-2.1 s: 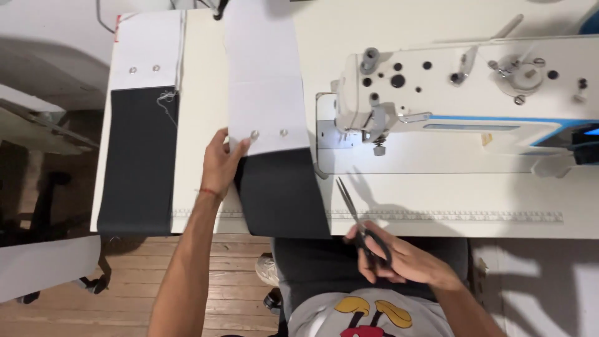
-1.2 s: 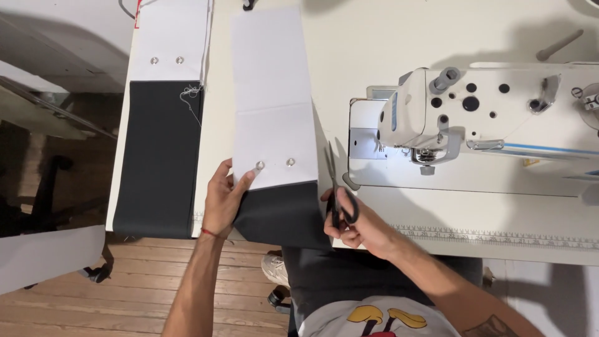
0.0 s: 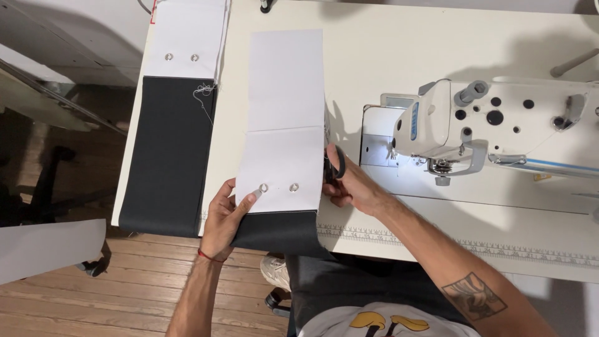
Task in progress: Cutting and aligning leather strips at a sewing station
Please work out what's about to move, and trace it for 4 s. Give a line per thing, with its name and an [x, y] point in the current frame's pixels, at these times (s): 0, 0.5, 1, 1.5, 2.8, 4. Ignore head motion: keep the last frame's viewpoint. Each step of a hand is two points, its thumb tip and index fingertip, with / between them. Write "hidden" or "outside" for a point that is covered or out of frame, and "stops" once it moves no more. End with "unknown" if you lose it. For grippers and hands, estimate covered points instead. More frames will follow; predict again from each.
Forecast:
black and white leather strip with eyelets: [281, 178] [279, 175] [279, 181] [251, 270] outside [344, 131]
black-handled scissors: [330, 155] [341, 157] [352, 122] [324, 72] [350, 138] hidden
left hand: [251, 194]/[248, 183] [249, 193]/[246, 182] [250, 201]/[247, 189] [210, 271]/[217, 260] outside [384, 195]/[375, 151]
right hand: [329, 143]/[319, 164] [337, 151]/[329, 166] [345, 132]/[337, 123] [326, 95]/[331, 72] outside [394, 253]/[393, 218]

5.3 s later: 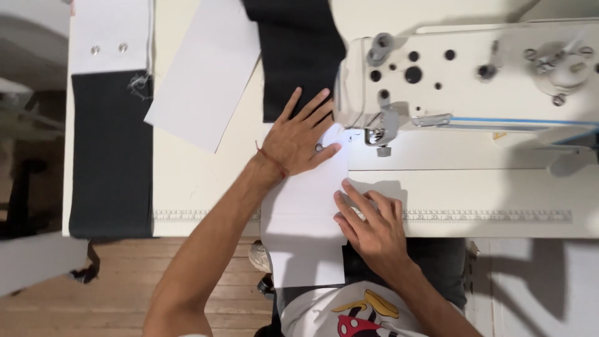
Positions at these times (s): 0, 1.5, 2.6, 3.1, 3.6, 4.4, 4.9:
right hand: [335, 214]/[337, 196] [334, 219]/[337, 200] [396, 135]/[393, 128] [458, 154]/[468, 147] [522, 183]/[544, 169] [515, 181]/[568, 173] [517, 184]/[554, 170]

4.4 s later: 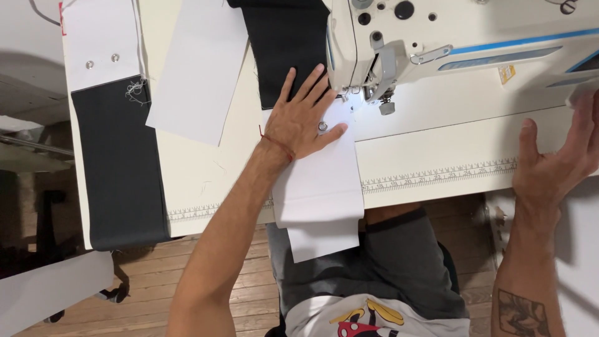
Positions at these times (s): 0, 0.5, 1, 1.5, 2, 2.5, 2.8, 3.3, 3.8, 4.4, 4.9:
black and white leather strip with eyelets: [298, 95] [297, 94] [298, 93] [297, 95] [299, 100] [300, 100] [300, 96] [298, 89] [298, 88] [297, 82] [298, 76]
left hand: [345, 126]/[333, 95] [346, 123]/[330, 96] [347, 125]/[331, 98] [345, 126]/[330, 95] [344, 124]/[331, 94] [346, 119]/[331, 95] [346, 113]/[332, 83] [346, 103]/[324, 82] [358, 145]/[338, 94] [357, 146]/[333, 92] [352, 138]/[329, 93]
right hand: [532, 116]/[589, 94] [535, 121]/[572, 96] [541, 122]/[563, 98] [491, 174]/[491, 172] [351, 237]/[348, 234] [351, 260]/[345, 246] [352, 260]/[345, 251] [356, 258]/[349, 250] [355, 255]/[349, 252] [358, 252]/[350, 245] [355, 249]/[347, 241]

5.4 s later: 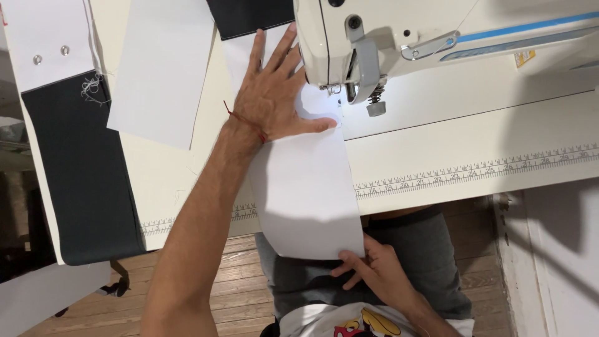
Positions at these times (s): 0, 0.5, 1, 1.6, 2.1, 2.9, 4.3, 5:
black and white leather strip with eyelets: [267, 61] [270, 59] [268, 52] [269, 50] [267, 46] [264, 43] [258, 19] [252, 14]
left hand: [333, 127]/[298, 81] [330, 120]/[293, 81] [332, 106]/[314, 62] [326, 100]/[304, 80] [323, 95]/[284, 85] [318, 96]/[291, 82] [259, 69]/[206, 19] [252, 39]/outside
right hand: [342, 253]/[338, 240] [346, 208]/[342, 185] [341, 196]/[333, 177] [344, 192]/[334, 172] [467, 131]/[495, 109] [535, 125]/[547, 111] outside [317, 39]/outside

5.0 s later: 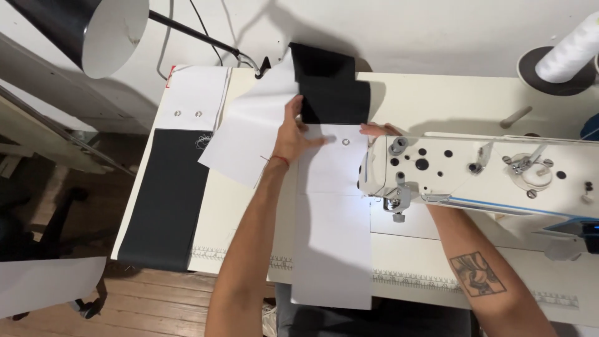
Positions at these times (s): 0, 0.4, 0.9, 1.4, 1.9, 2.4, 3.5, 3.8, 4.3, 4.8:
black and white leather strip with eyelets: [331, 129] [336, 123] [278, 148] [285, 164] [280, 175] [262, 178] [277, 199] [293, 208] [296, 210] [295, 218]
black-handled scissors: hidden hidden [333, 108] [371, 148] [420, 200] [369, 266] [362, 283] [357, 269] [356, 260] [396, 277]
left hand: [326, 143]/[302, 93] [315, 99]/[314, 86] [274, 167]/[254, 120] [263, 177]/[258, 140] [252, 196]/[238, 158] [226, 199]/[207, 160] [249, 237]/[243, 188] [252, 248]/[256, 204] [255, 250]/[261, 206] [253, 257]/[259, 215]
right hand: [367, 154]/[368, 129] [361, 144]/[363, 128] [346, 118]/[353, 114] [416, 174]/[425, 170] [431, 217]/[437, 198] [376, 271]/[359, 280] [366, 300]/[350, 302] [346, 280]/[339, 269] [343, 268]/[334, 251] [349, 292]/[377, 269]

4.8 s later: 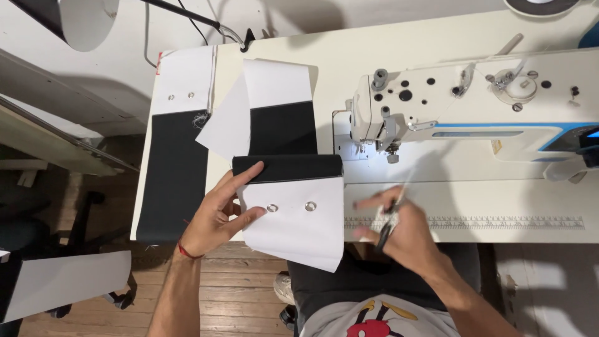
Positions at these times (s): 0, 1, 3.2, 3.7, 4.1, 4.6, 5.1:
black and white leather strip with eyelets: [290, 171] [291, 175] outside outside outside [68, 323] outside
black-handled scissors: [393, 213] [374, 269] hidden hidden hidden hidden hidden
left hand: [255, 213]/[255, 171] [264, 215]/[257, 167] outside outside outside outside outside
right hand: [349, 233]/[375, 210] [372, 289]/[371, 286] outside/[329, 323] unknown

